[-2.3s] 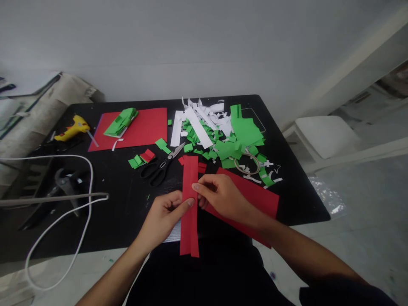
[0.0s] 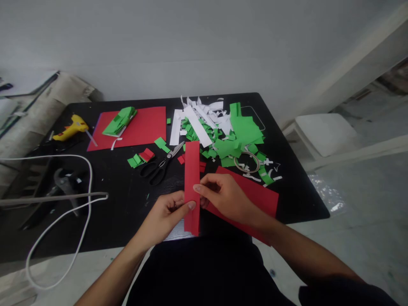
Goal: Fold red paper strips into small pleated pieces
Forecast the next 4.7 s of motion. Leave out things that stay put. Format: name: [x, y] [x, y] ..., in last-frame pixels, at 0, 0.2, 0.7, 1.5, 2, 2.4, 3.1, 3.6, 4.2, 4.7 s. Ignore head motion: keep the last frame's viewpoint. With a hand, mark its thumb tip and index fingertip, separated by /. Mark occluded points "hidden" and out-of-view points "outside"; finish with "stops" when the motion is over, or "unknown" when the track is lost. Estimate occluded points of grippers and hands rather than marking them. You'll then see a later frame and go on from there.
long red paper strip: [192, 188] [194, 184] [198, 175] [202, 183] [194, 183] [191, 195] [194, 192] [190, 193] [195, 196] [201, 199]
left hand: [198, 202]/[200, 208] [198, 204]/[195, 214] [199, 211]/[196, 220] [192, 206]/[188, 218] [171, 194]/[173, 193] [174, 201]/[183, 198] [182, 197]/[182, 198] [171, 194]/[171, 197] [181, 200]/[178, 200] [206, 206]/[196, 205]
right hand: [194, 186]/[198, 196] [194, 183]/[198, 192] [198, 175]/[200, 183] [200, 180]/[201, 179] [218, 175]/[219, 177] [203, 202]/[200, 201] [217, 193]/[210, 195] [217, 186]/[216, 192] [215, 190]/[210, 192] [212, 193]/[208, 193]

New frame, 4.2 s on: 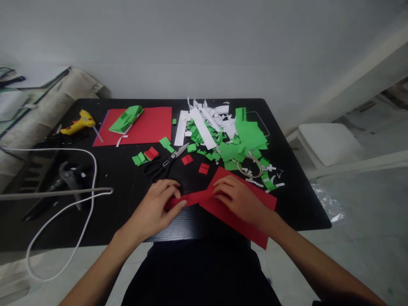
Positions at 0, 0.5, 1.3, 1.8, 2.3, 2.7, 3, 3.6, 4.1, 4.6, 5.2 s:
long red paper strip: [196, 197] [204, 200] [199, 195] [199, 193] [198, 193] [198, 194] [187, 223] [187, 224] [187, 225] stops
left hand: [183, 201]/[179, 200] [208, 208]/[198, 206] [197, 198]/[197, 191] [196, 199]/[203, 182] [193, 199]/[200, 181] [193, 200]/[201, 181] [195, 201]/[199, 182] [195, 195]/[196, 183] [194, 197]/[199, 182] [196, 196]/[200, 183] [196, 193]/[196, 185]
right hand: [217, 192]/[212, 195] [214, 196]/[210, 195] [207, 186]/[213, 174] [207, 179]/[208, 173] [202, 180]/[203, 171] [201, 179]/[202, 173] [201, 180]/[202, 175] [200, 182]/[202, 179] stops

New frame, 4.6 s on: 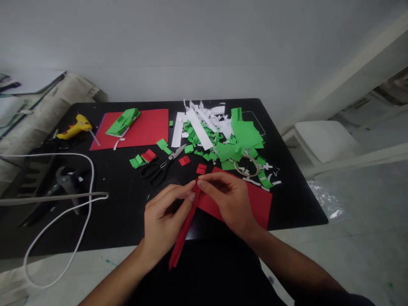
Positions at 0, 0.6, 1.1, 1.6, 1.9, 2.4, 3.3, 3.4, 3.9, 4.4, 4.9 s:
long red paper strip: [186, 224] [187, 225] [188, 226] [185, 225] [185, 225] [185, 227] [202, 231] [203, 220] [212, 213] [202, 212] [193, 212]
left hand: [193, 196]/[197, 184] [193, 194]/[194, 185] [193, 196]/[197, 188] [191, 195]/[195, 187] [191, 195]/[195, 187] [191, 194]/[195, 186] [192, 182]/[190, 191] [188, 180]/[186, 189] [187, 190]/[186, 196] [189, 202]/[189, 210] [184, 208]/[182, 217]
right hand: [197, 181]/[199, 179] [197, 182]/[199, 179] [196, 181]/[198, 179] [198, 180]/[197, 177] [200, 179]/[202, 171] [197, 183]/[198, 188] [188, 191]/[192, 196] [187, 191]/[189, 196] [186, 198]/[190, 210] [187, 210]/[192, 220] [193, 217]/[205, 224]

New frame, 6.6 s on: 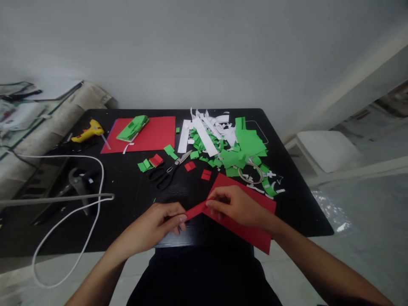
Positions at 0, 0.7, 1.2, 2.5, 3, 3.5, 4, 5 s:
long red paper strip: [194, 212] [183, 238] [181, 235] [178, 241] [176, 244] [177, 243] [196, 209] [187, 211]
left hand: [187, 215]/[187, 226] [196, 206]/[199, 221] [193, 203]/[195, 210] [194, 205]/[196, 212] [194, 207]/[196, 214] [196, 206]/[197, 212] [197, 207]/[198, 210] [193, 208]/[197, 210]
right hand: [204, 204]/[208, 210] [198, 203]/[199, 193] [199, 204]/[200, 198] [201, 215]/[200, 208] [202, 216]/[201, 212] [202, 212]/[201, 207] [204, 198]/[205, 199] [199, 205]/[199, 207]

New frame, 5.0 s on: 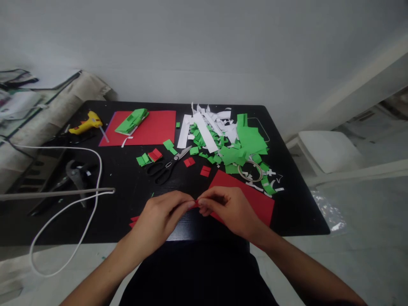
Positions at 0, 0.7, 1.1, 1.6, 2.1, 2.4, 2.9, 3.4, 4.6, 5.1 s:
long red paper strip: [185, 207] [190, 206] [194, 207] [193, 207] [193, 210] [194, 211] [194, 208] [193, 209] [188, 200] [192, 201]
left hand: [191, 204]/[195, 205] [190, 204]/[191, 211] [190, 207]/[191, 211] [190, 207]/[190, 212] [188, 209]/[189, 214] [189, 209]/[189, 215] [190, 206]/[191, 212] [194, 209]/[194, 215] [181, 201]/[180, 206] [185, 200]/[186, 204]
right hand: [197, 201]/[196, 203] [201, 201]/[199, 206] [198, 203]/[197, 207] [198, 205]/[197, 208] [199, 209]/[197, 212] [200, 210]/[198, 214] [200, 208]/[197, 211] [200, 210]/[198, 212] [226, 199]/[227, 203] [205, 196]/[204, 201]

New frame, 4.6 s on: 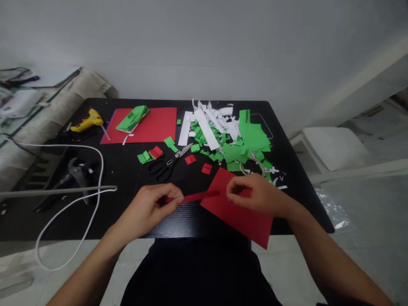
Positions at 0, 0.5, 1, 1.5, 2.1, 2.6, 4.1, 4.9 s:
long red paper strip: [189, 198] [193, 198] [195, 203] [193, 200] [201, 184] [199, 177] [202, 176] [205, 163]
left hand: [181, 199]/[181, 204] [186, 198]/[187, 202] [188, 203]/[189, 208] [185, 200]/[184, 205] [198, 183]/[199, 187] [190, 175]/[191, 178] [200, 175]/[200, 178] [173, 148]/[174, 150]
right hand: [227, 196]/[228, 200] [206, 193]/[205, 199] [204, 202]/[202, 206] [216, 197]/[214, 203] [204, 183]/[205, 188] [206, 175]/[206, 179] [203, 178]/[202, 180] [209, 164]/[210, 170]

